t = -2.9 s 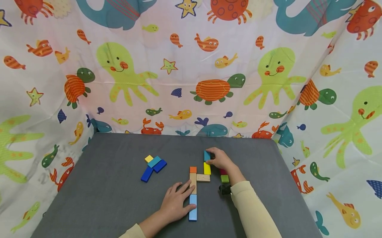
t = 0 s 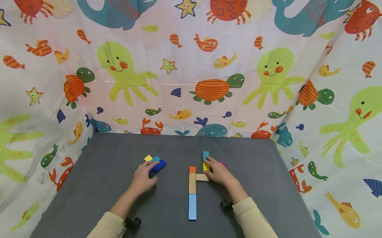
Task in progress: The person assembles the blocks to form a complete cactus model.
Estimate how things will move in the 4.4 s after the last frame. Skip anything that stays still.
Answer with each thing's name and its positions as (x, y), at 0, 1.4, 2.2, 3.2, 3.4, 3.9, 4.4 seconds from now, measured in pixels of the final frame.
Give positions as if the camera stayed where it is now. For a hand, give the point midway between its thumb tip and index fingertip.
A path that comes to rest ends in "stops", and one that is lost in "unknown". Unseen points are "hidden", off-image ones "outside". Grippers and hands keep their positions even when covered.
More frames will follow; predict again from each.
dark blue rectangular block: (151, 174) (149, 176) (167, 160) (185, 155) (189, 156) (191, 159) (192, 160)
left hand: (160, 168) (155, 176) (172, 159) (188, 154) (192, 155) (194, 158) (195, 159)

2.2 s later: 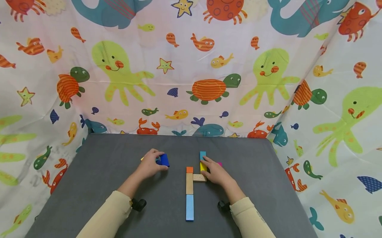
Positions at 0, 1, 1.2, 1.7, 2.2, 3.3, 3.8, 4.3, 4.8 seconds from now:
dark blue rectangular block: (164, 160) (182, 155) (186, 157) (188, 159) stops
left hand: (169, 159) (185, 154) (189, 155) (192, 158) (192, 159) (196, 183) stops

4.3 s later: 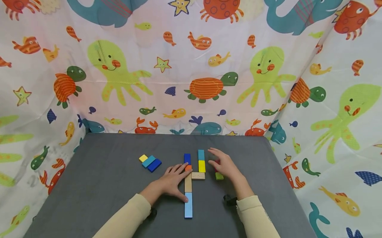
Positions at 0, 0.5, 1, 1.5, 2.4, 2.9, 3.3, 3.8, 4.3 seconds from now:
magenta rectangular block: (217, 162) (217, 162) (217, 162) (218, 164) (211, 154) (205, 151) (198, 148) (192, 147) (187, 146)
right hand: (209, 156) (221, 160) (221, 164) (219, 163) (211, 154) (205, 150) (198, 148) (193, 146) (188, 145)

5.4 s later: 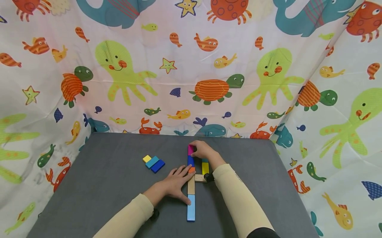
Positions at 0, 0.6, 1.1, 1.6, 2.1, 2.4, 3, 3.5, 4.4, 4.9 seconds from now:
small lime green block: (221, 180) (221, 180) (221, 180) (221, 180) (221, 180) (221, 180) (221, 180) (218, 166) (211, 152) (206, 148)
right hand: (191, 149) (194, 139) (201, 143) (209, 154) (218, 166) (221, 174) (222, 179) (218, 166) (211, 153) (207, 148)

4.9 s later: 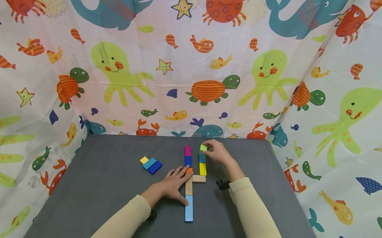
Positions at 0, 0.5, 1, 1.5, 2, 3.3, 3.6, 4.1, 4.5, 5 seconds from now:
small lime green block: (204, 148) (197, 145) (192, 141) (190, 142) stops
right hand: (204, 149) (198, 145) (193, 141) (191, 141) (191, 141) (193, 138) (193, 143) (198, 157) (202, 166) (202, 169)

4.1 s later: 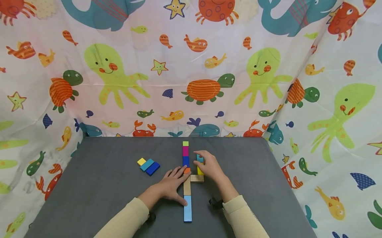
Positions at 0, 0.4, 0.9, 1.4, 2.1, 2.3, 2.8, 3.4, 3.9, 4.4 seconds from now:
dark blue rectangular block: (153, 169) (153, 169) (153, 169) (153, 169) (153, 169) (156, 167) (161, 168) (172, 167) (176, 168) (178, 169)
right hand: (195, 156) (199, 165) (199, 169) stops

